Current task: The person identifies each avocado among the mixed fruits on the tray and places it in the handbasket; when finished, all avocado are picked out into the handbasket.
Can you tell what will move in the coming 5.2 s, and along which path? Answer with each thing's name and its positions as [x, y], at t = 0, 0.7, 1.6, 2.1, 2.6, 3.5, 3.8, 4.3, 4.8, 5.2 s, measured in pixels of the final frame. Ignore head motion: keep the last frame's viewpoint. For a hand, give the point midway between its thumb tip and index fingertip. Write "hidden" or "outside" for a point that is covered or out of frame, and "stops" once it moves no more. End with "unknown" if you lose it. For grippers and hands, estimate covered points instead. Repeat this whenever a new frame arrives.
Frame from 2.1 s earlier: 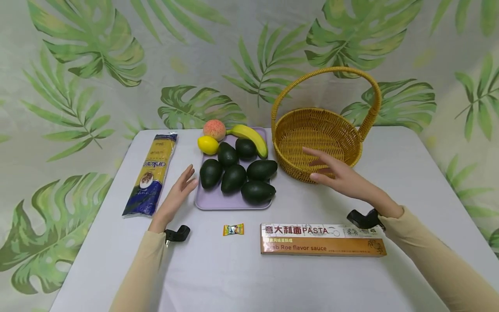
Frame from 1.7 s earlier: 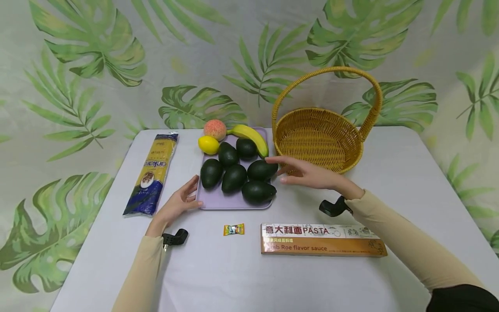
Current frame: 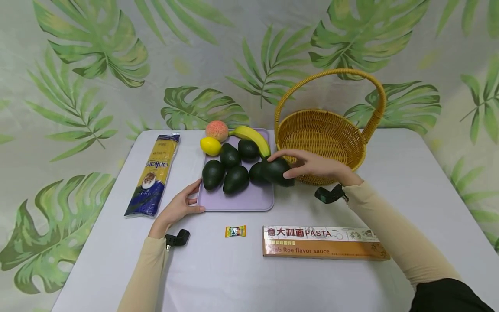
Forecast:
dark green avocado: [277, 172] [313, 131] [297, 136] stops
dark green avocado: [260, 173] [260, 173] [260, 173] [260, 173] [260, 173] [260, 173] [263, 174] [263, 174] [273, 163] [301, 144]
right hand: [279, 167] [316, 125] [297, 131] [298, 132] [307, 128] [266, 172] [263, 179] [264, 179] [272, 161] [303, 139]

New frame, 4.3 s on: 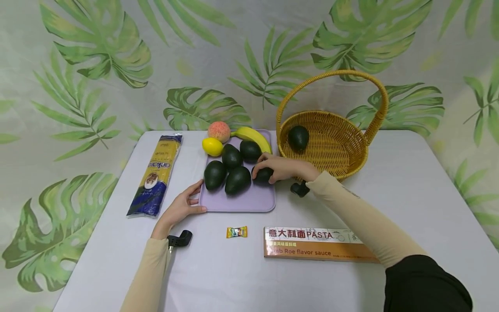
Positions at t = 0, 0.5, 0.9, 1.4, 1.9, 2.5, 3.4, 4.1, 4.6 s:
dark green avocado: [265, 175] [274, 163] [302, 145] [327, 133] [323, 130] [320, 135] stops
right hand: [266, 180] [274, 162] [305, 140] [330, 126] [324, 123] [320, 127] [320, 129] [268, 167] [242, 174]

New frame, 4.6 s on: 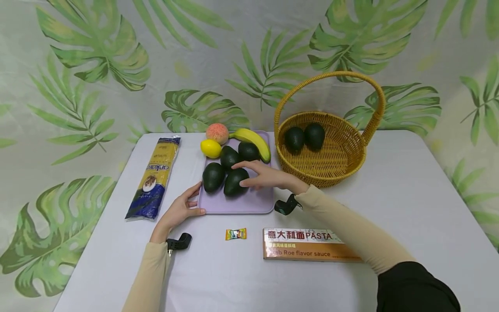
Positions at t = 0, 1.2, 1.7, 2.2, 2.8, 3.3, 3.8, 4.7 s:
dark green avocado: [236, 182] [272, 163] [333, 137] [343, 136] [336, 137] [335, 143] stops
right hand: [240, 176] [273, 154] [334, 129] [346, 127] [333, 131] [333, 137] [332, 135] [248, 170]

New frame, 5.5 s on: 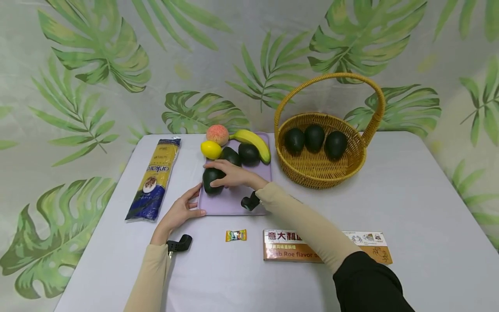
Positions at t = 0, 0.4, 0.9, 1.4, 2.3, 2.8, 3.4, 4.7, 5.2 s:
dark green avocado: [213, 180] [219, 186] [251, 180] [309, 152] [305, 156] [296, 159] [298, 162] stops
right hand: [212, 174] [215, 182] [250, 175] [312, 145] [306, 150] [299, 156] [311, 151] [235, 159] [227, 161]

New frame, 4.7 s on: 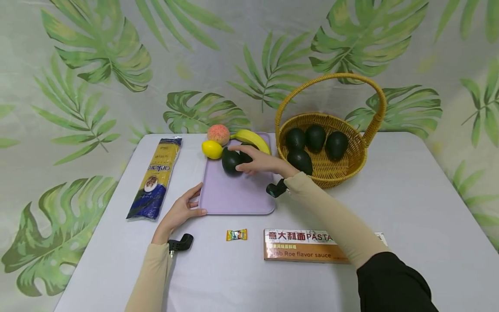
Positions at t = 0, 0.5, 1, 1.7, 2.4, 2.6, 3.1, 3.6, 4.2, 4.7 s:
dark green avocado: [232, 161] [231, 162] [236, 163] [307, 150] [343, 147] [341, 148] [328, 157] [325, 162] stops
right hand: [236, 158] [228, 161] [234, 164] [311, 143] [349, 141] [344, 144] [324, 153] [323, 155] [326, 145] [275, 157]

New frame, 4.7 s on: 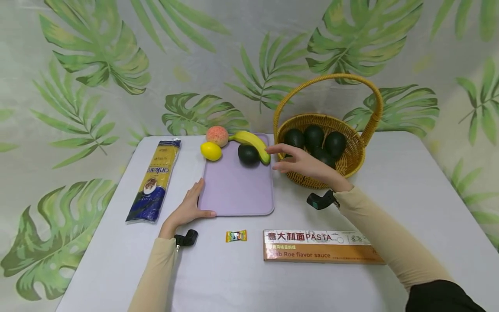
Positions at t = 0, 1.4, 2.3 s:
dark green avocado: [249, 154] [244, 154] [328, 151]
right hand: [273, 158] [242, 155] [328, 145]

